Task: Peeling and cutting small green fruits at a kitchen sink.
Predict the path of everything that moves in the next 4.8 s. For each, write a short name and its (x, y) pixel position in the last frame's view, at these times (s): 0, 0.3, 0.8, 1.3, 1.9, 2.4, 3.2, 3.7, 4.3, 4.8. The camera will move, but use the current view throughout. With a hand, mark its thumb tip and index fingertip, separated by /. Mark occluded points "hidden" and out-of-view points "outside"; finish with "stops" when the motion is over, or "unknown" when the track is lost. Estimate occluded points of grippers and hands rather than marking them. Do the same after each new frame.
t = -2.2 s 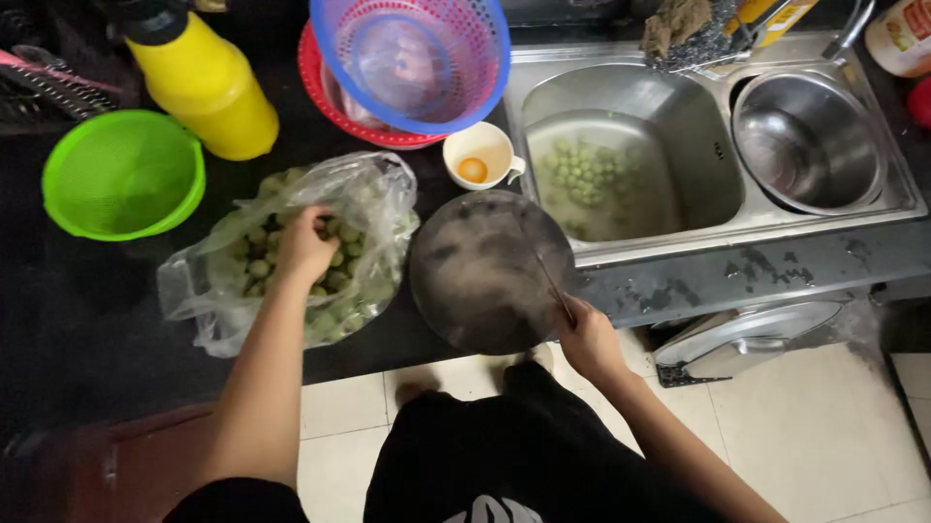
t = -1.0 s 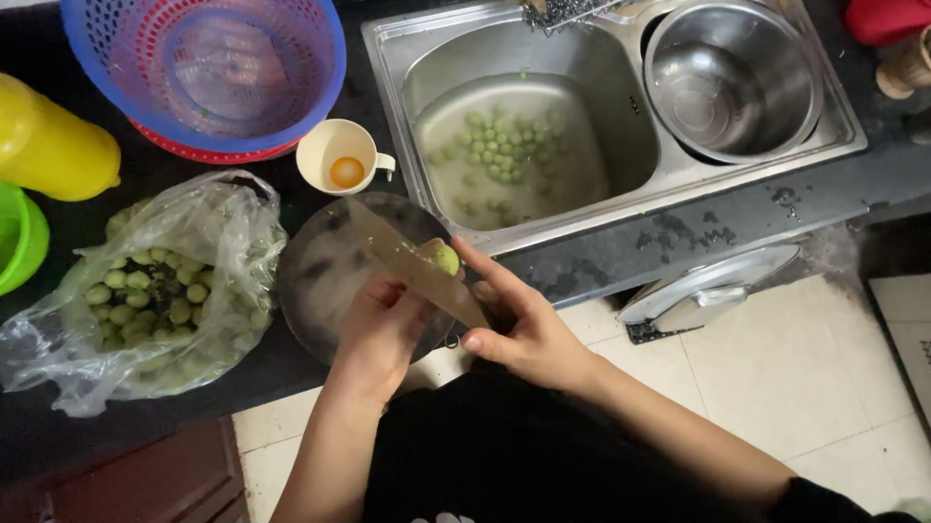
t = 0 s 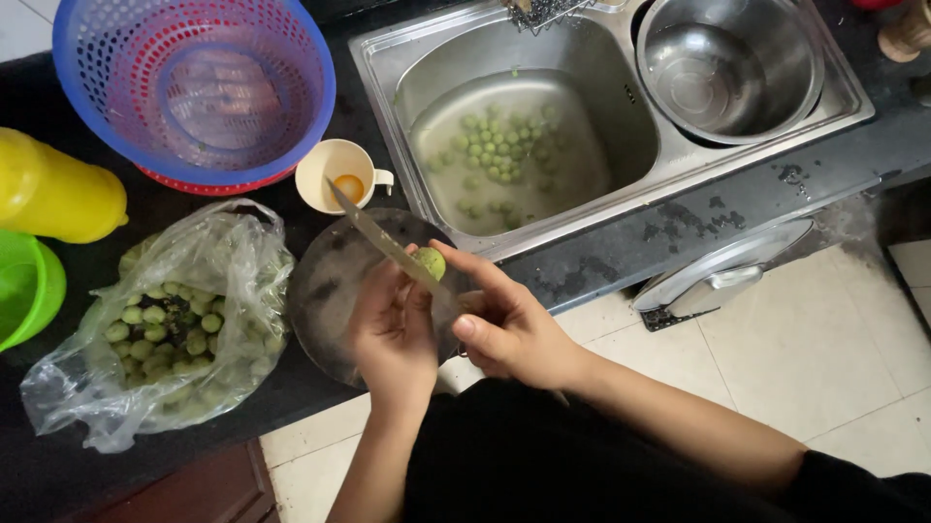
large kitchen knife: (422, 276) (417, 288) (415, 293) (413, 278) (488, 244) (472, 243) (444, 261) (434, 268) (467, 258) (440, 279)
small green fruit: (428, 264) (427, 268) (431, 277) (429, 267) (405, 244) (435, 245) (440, 256) (428, 264) (433, 251) (439, 262)
left hand: (422, 277)/(416, 257) (426, 275)/(433, 275) (412, 287)/(434, 276) (414, 281)/(426, 255) (404, 265)/(399, 219) (422, 261)/(435, 227) (439, 271)/(459, 249) (424, 278)/(433, 245) (430, 263)/(420, 222) (430, 276)/(431, 241)
right hand: (461, 328)/(438, 251) (463, 337)/(440, 247) (462, 356)/(436, 252) (455, 330)/(432, 247) (520, 251)/(487, 285) (507, 266)/(455, 232) (483, 302)/(454, 241) (467, 305)/(443, 251) (497, 280)/(464, 236) (476, 323)/(457, 245)

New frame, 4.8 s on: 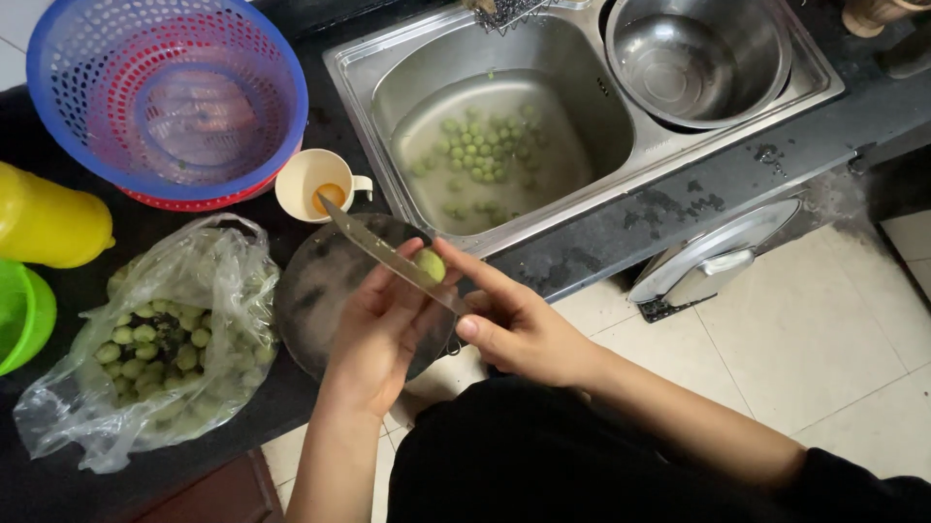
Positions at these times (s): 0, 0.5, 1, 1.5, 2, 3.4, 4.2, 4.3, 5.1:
large kitchen knife: (426, 283) (416, 294) (423, 275) (424, 262) (461, 251) (425, 269) (541, 258) (534, 258) (491, 265)
small green fruit: (428, 266) (426, 273) (425, 274) (431, 257) (424, 242) (433, 271) hidden hidden hidden
left hand: (418, 281)/(419, 246) (430, 293)/(431, 257) (424, 300)/(419, 254) (434, 282)/(421, 241) (427, 263)/(419, 236) (431, 289)/(429, 257) (252, 269)/(244, 262) (200, 329)/(181, 321) (232, 316)/(193, 303)
right hand: (465, 324)/(442, 248) (464, 344)/(437, 253) (463, 318)/(440, 253) (465, 295)/(440, 239) (491, 263)/(453, 230) (465, 305)/(444, 255) (542, 232)/(510, 248) (535, 233)/(505, 251) (491, 250)/(471, 270)

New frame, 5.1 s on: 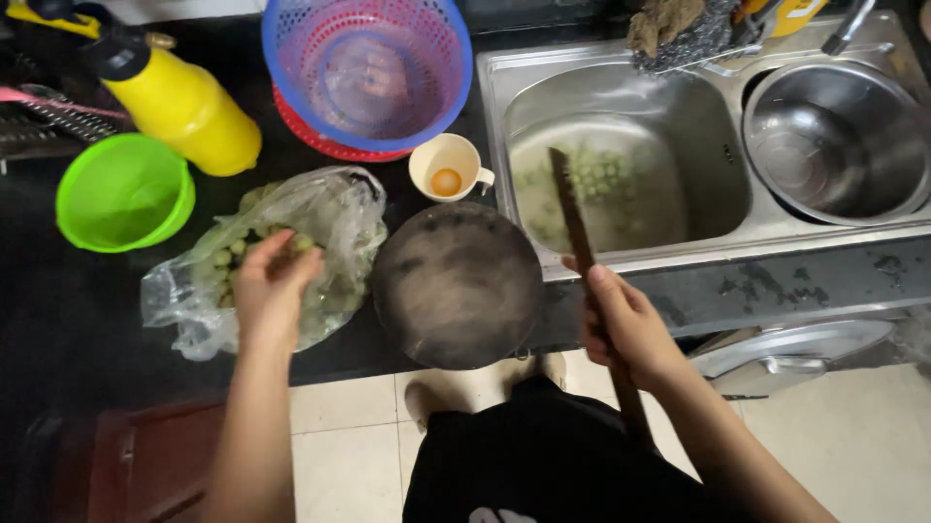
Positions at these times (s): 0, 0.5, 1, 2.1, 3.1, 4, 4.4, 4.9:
large kitchen knife: (589, 276) (588, 264) (543, 280) (531, 267) (561, 255) (539, 249) (534, 269) (599, 254)
small green fruit: (301, 244) (515, 252) (533, 269) (534, 266) (521, 247) (540, 266) (540, 269) (529, 184)
left hand: (325, 255)/(295, 233) (506, 271)/(509, 225) (527, 278)/(532, 249) (529, 277)/(544, 252) (508, 262)/(509, 234) (534, 276)/(534, 258) (533, 283)/(535, 262) (535, 190)/(523, 183)
right hand: (596, 261)/(565, 276) (608, 284)/(568, 249) (573, 334)/(554, 253) (568, 322)/(544, 256) (587, 297)/(558, 239) (572, 318)/(562, 248) (559, 329)/(568, 247) (619, 283)/(605, 236)

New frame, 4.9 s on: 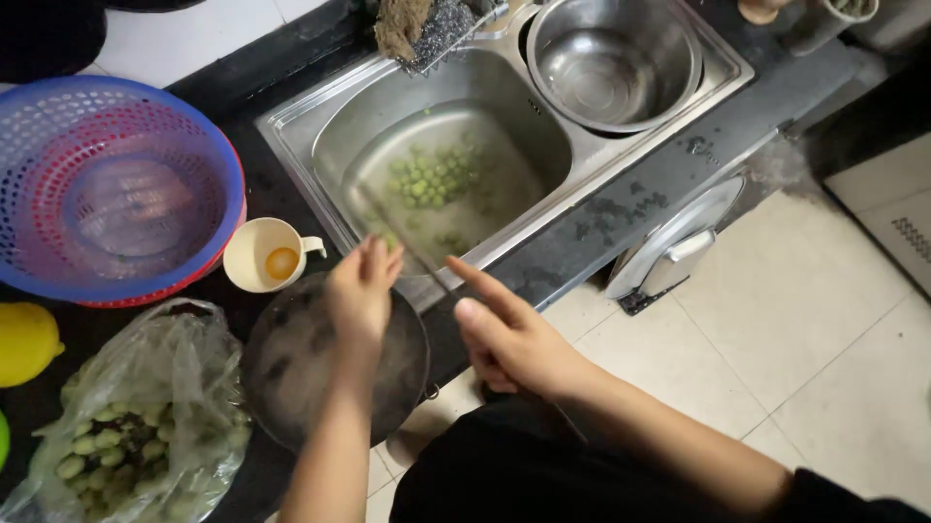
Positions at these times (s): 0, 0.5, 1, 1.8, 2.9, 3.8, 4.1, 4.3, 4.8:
large kitchen knife: (444, 288) (510, 287) (479, 307) (409, 323) (377, 386) (364, 394) (360, 397) (365, 391) (352, 407)
small green fruit: hidden hidden hidden (343, 353) (381, 355) (386, 366) (387, 367) stops
left hand: (386, 242)/(378, 238) (239, 356)/(235, 346) (236, 386)/(223, 386) (341, 374)/(338, 336) (379, 382)/(377, 340) (387, 389)/(381, 349) (389, 394)/(376, 354) (392, 398)/(375, 356) (377, 416)/(384, 401)
right hand: (468, 308)/(448, 265) (507, 273)/(482, 279) (472, 295)/(457, 298) (436, 348)/(405, 321) (414, 442)/(391, 337) (412, 444)/(386, 346) (413, 449)/(386, 347) (409, 442)/(386, 353) (406, 459)/(374, 362)

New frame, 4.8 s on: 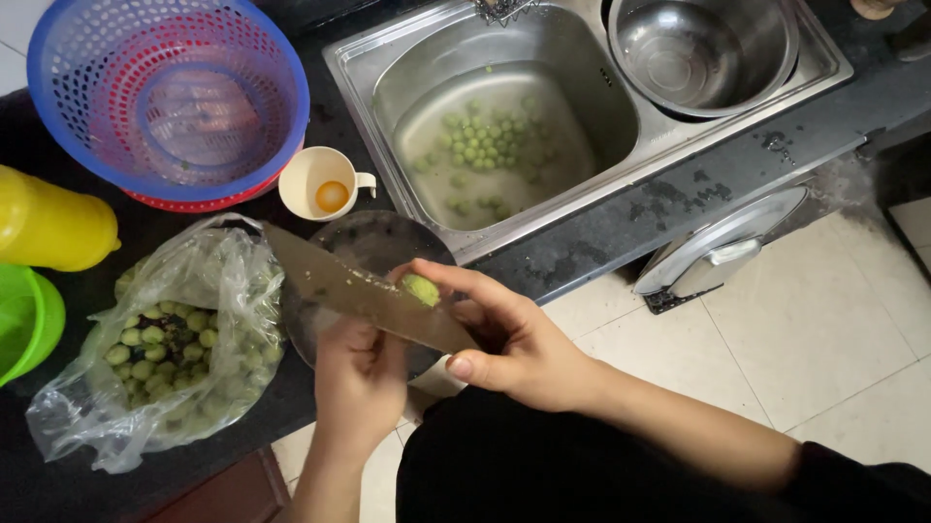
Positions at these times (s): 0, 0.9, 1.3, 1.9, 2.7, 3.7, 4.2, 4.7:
large kitchen knife: (396, 312) (449, 274) (459, 268) (436, 279) (411, 284) (545, 231) (523, 242) (469, 252)
small green fruit: (419, 291) (401, 262) (436, 251) (434, 265) (437, 266) hidden hidden hidden
left hand: (407, 331)/(415, 317) (395, 283)/(413, 263) (430, 272)/(425, 236) (428, 275)/(436, 243) (437, 297)/(442, 274) (271, 263)/(261, 257) (251, 323)/(236, 311) (287, 296)/(289, 260)
right hand: (450, 371)/(419, 271) (473, 311)/(435, 254) (492, 291)/(460, 232) (473, 316)/(446, 242) (458, 331)/(445, 248) (549, 223)/(523, 223) (526, 234)/(497, 235) (488, 269)/(461, 253)

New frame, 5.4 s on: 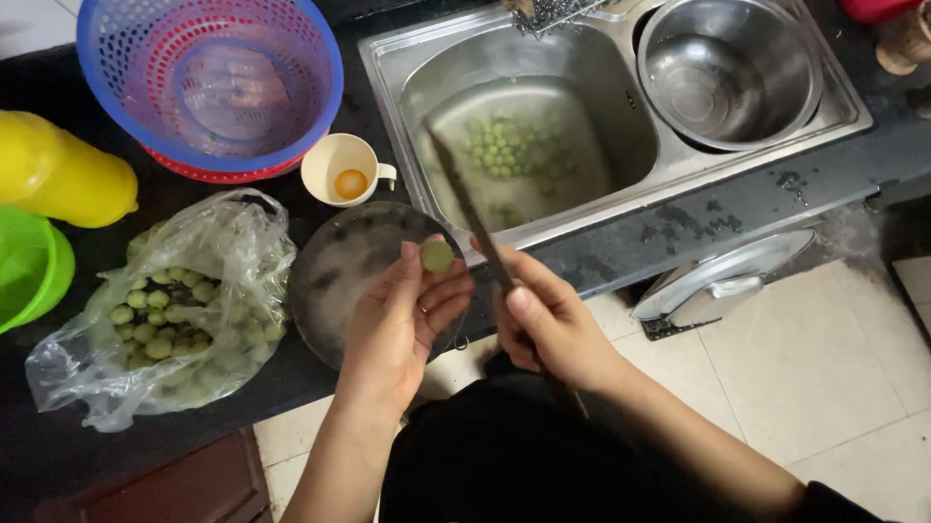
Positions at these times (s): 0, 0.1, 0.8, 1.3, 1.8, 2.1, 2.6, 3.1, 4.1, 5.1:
large kitchen knife: (492, 254) (472, 269) (435, 287) (432, 281) (479, 267) (461, 263) (448, 261) (450, 258) (520, 266) (464, 278)
small green fruit: (436, 256) (443, 257) (450, 267) (457, 279) (446, 241) (456, 247) (461, 252) (466, 257) hidden hidden
left hand: (406, 250)/(443, 249) (415, 248)/(446, 247) (448, 282)/(457, 263) (442, 290)/(450, 270) (431, 257)/(442, 228) (447, 260)/(467, 238) (461, 272)/(467, 240) (456, 281)/(465, 258) (196, 305)/(195, 295) (421, 263)/(442, 248)
right hand: (521, 288)/(487, 247) (504, 314)/(477, 248) (475, 347)/(460, 250) (480, 344)/(463, 263) (502, 299)/(478, 234) (491, 312)/(476, 233) (486, 322)/(473, 237) (489, 317)/(481, 242) (529, 257)/(492, 261) (482, 306)/(464, 248)

